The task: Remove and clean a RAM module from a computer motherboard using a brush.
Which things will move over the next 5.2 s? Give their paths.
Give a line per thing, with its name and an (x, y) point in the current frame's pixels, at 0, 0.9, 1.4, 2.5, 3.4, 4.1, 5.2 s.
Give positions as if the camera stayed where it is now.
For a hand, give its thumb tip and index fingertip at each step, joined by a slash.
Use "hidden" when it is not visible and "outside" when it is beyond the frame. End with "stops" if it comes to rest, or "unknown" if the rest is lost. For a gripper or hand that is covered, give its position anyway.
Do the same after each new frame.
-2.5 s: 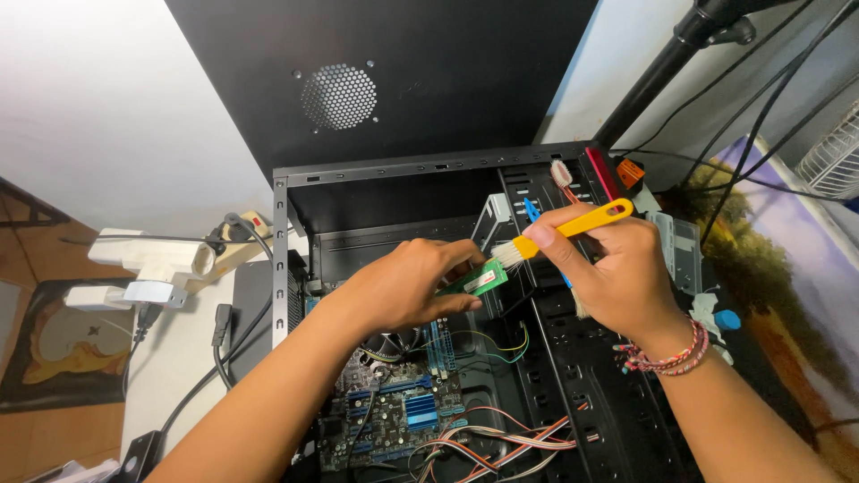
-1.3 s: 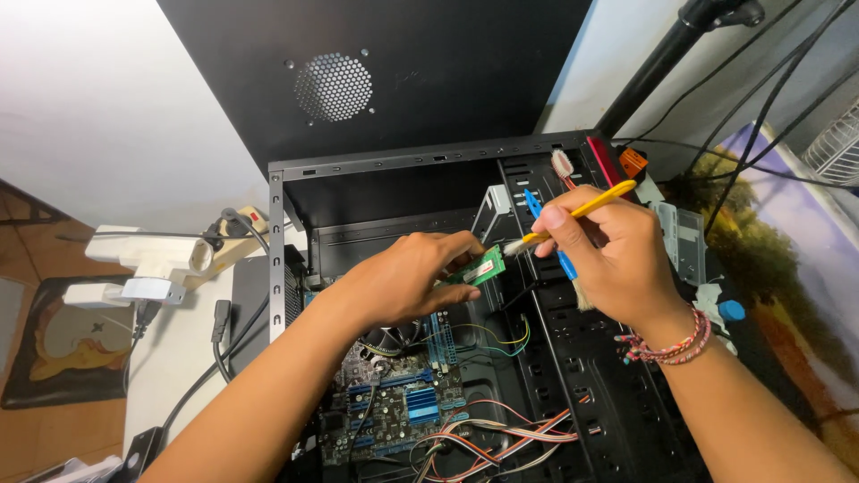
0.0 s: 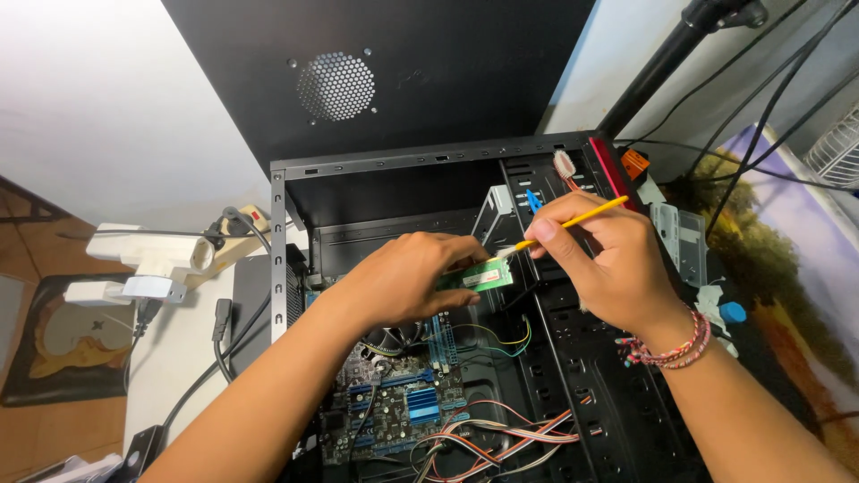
green RAM module: (478, 278) (475, 277) (476, 269) stops
yellow-handled brush: (564, 225) (556, 227) (565, 220) (570, 218) (579, 207) (573, 216) (572, 208)
left hand: (473, 304)/(480, 261) (464, 299)/(472, 262) (470, 294)/(472, 255) (477, 290)/(471, 248) (481, 288)/(473, 246) (483, 291)/(480, 249) (477, 293)/(483, 252)
right hand: (538, 227)/(536, 232) (535, 227)/(533, 235) (543, 219)/(543, 231) (552, 218)/(540, 225) (564, 202)/(548, 213) (554, 215)/(540, 225) (559, 203)/(541, 216)

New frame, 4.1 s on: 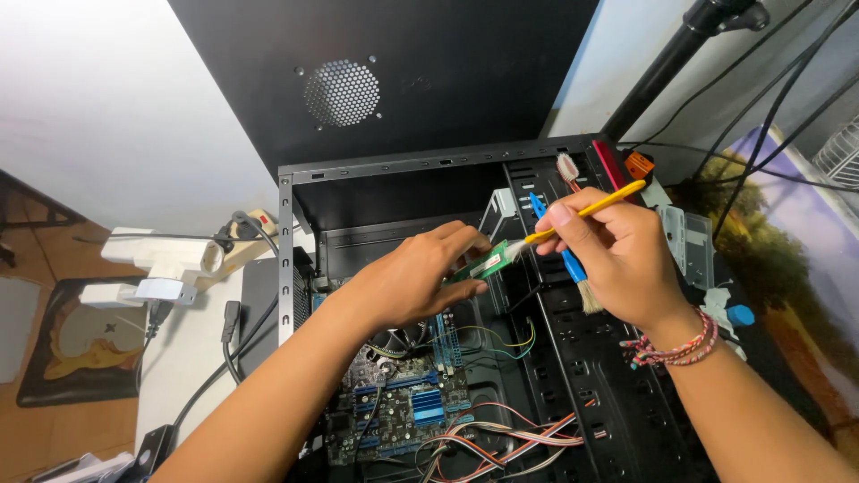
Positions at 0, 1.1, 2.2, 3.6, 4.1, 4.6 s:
green RAM module: (486, 264) (485, 266) (482, 279) (470, 297) (471, 298) (477, 294)
yellow-handled brush: (577, 216) (577, 209) (574, 213) (571, 223) (547, 240) (567, 223)
left hand: (487, 292)/(484, 250) (481, 294)/(487, 253) (489, 288)/(490, 259) (489, 290)/(497, 238) (489, 287)/(500, 232) (486, 309)/(505, 233)
right hand: (558, 216)/(544, 225) (564, 204)/(546, 216) (555, 214)/(538, 216) (551, 219)/(538, 228) (526, 239)/(519, 245) (548, 221)/(534, 226)

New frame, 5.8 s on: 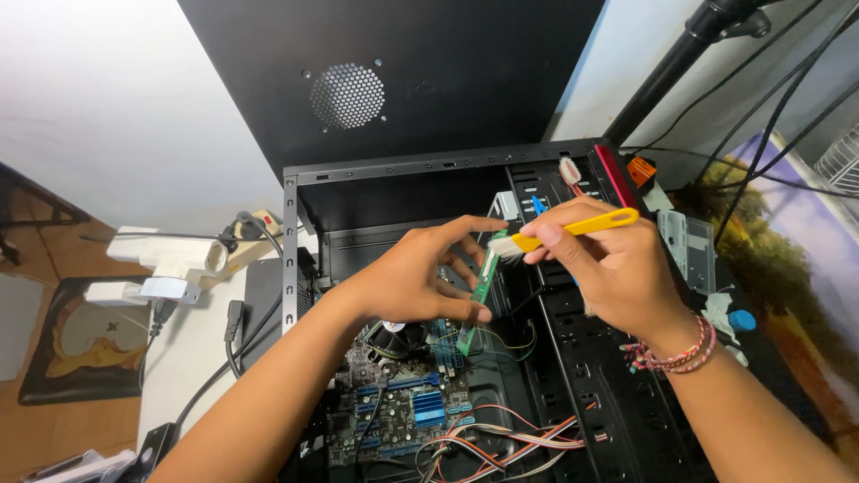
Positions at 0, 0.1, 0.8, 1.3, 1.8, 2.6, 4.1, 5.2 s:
green RAM module: (481, 293) (480, 293) (474, 285) (471, 278) (470, 274) (470, 273) (502, 306) (498, 251)
yellow-handled brush: (564, 231) (566, 234) (564, 234) (533, 259) (520, 271) (560, 223) (535, 258) (554, 237)
left hand: (483, 322)/(505, 227) (483, 321)/(505, 225) (473, 318)/(499, 227) (467, 315)/(496, 230) (465, 311)/(492, 225) (464, 310)/(492, 225) (458, 289)/(528, 195) (502, 259)/(474, 202)
right hand: (546, 229)/(532, 234) (548, 234)/(533, 237) (547, 232)/(534, 238) (514, 264)/(503, 267) (503, 279)/(491, 281) (544, 222)/(530, 225) (506, 282)/(508, 275) (518, 258)/(513, 260)

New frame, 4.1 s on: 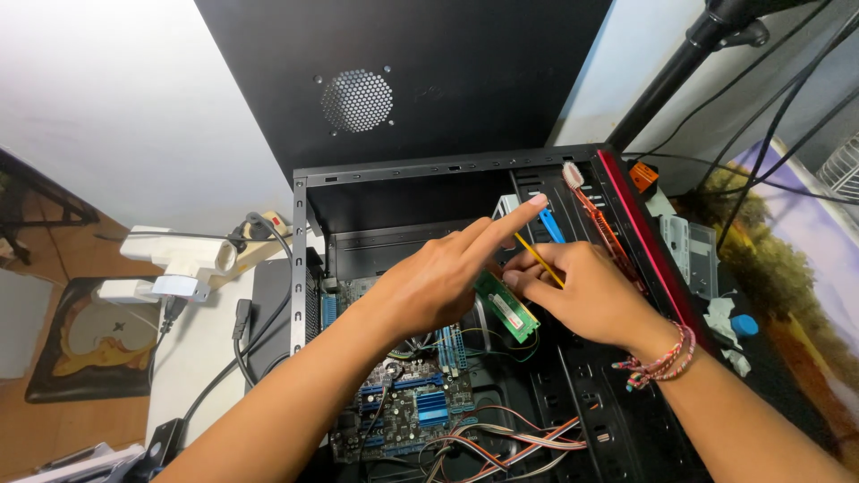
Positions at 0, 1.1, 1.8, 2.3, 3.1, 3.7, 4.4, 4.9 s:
green RAM module: (506, 306) (503, 252) (491, 271) (482, 264) (479, 259) stops
yellow-handled brush: (540, 259) (558, 239) (548, 238) (563, 230) (556, 240) (552, 252) (550, 265) (534, 288)
left hand: (463, 289)/(533, 196) (507, 259)/(479, 204) (474, 210)/(507, 233) (477, 216)/(497, 232) (476, 211)/(486, 229) stops
right hand: (511, 282)/(512, 276) (522, 259)/(517, 260) (534, 244)/(531, 254) (549, 228)/(538, 230) (542, 238)/(534, 247) (540, 249)/(533, 256) (537, 259)/(532, 274) (519, 289)/(514, 294)

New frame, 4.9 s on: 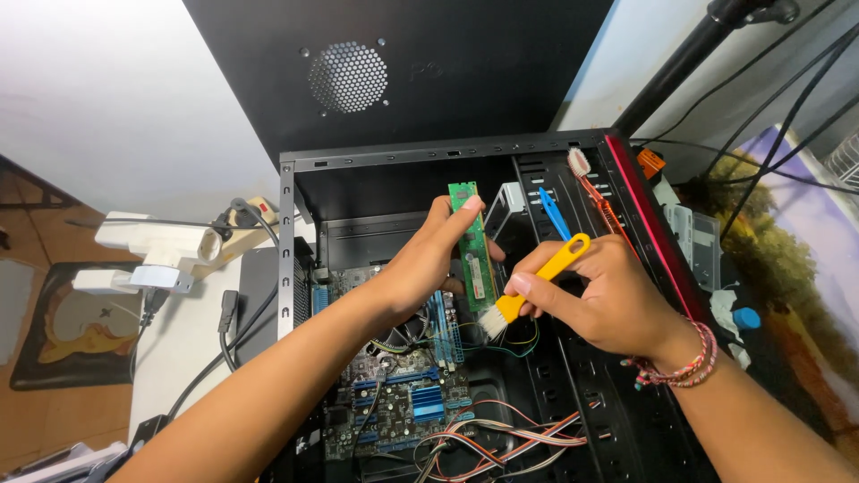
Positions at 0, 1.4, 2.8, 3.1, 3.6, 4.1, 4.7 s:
green RAM module: (472, 248) (479, 259) (483, 267) (482, 267) (482, 268) (483, 271) (456, 290)
yellow-handled brush: (534, 283) (562, 229) (563, 223) (563, 223) (570, 218) stops
left hand: (470, 200)/(477, 215) (482, 209)/(490, 222) (485, 213)/(497, 232) (486, 213)/(499, 235) (488, 213)/(498, 239) (489, 216)/(497, 237) (483, 319)/(463, 264)
right hand: (519, 284)/(513, 289) (546, 227)/(539, 234) (545, 223)/(540, 224) (543, 223)/(541, 224) (553, 214)/(546, 213) (552, 215)/(546, 213) (562, 213)/(549, 217)

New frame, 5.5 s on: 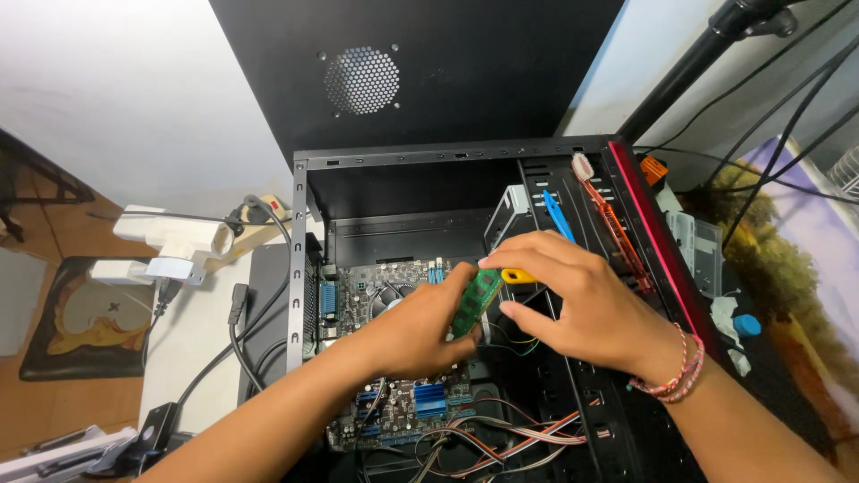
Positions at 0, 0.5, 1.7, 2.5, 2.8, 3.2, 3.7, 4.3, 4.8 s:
yellow-handled brush: (518, 276) (509, 284) (555, 241) (519, 285) (532, 269) (536, 261) stops
left hand: (478, 340)/(471, 283) (482, 347)/(481, 294) (462, 331)/(436, 299) (466, 333)/(438, 298) (466, 334)/(433, 303) (467, 331)/(434, 304) (469, 336)/(433, 307) (468, 328)/(435, 306) (464, 323)/(435, 308)
right hand: (506, 309)/(488, 263) (500, 318)/(489, 274) (535, 243)/(526, 246) (514, 286)/(507, 288) (525, 266)/(517, 272) (528, 261)/(520, 261) (524, 265)/(516, 265) (525, 265)/(518, 260) (528, 260)/(521, 257)

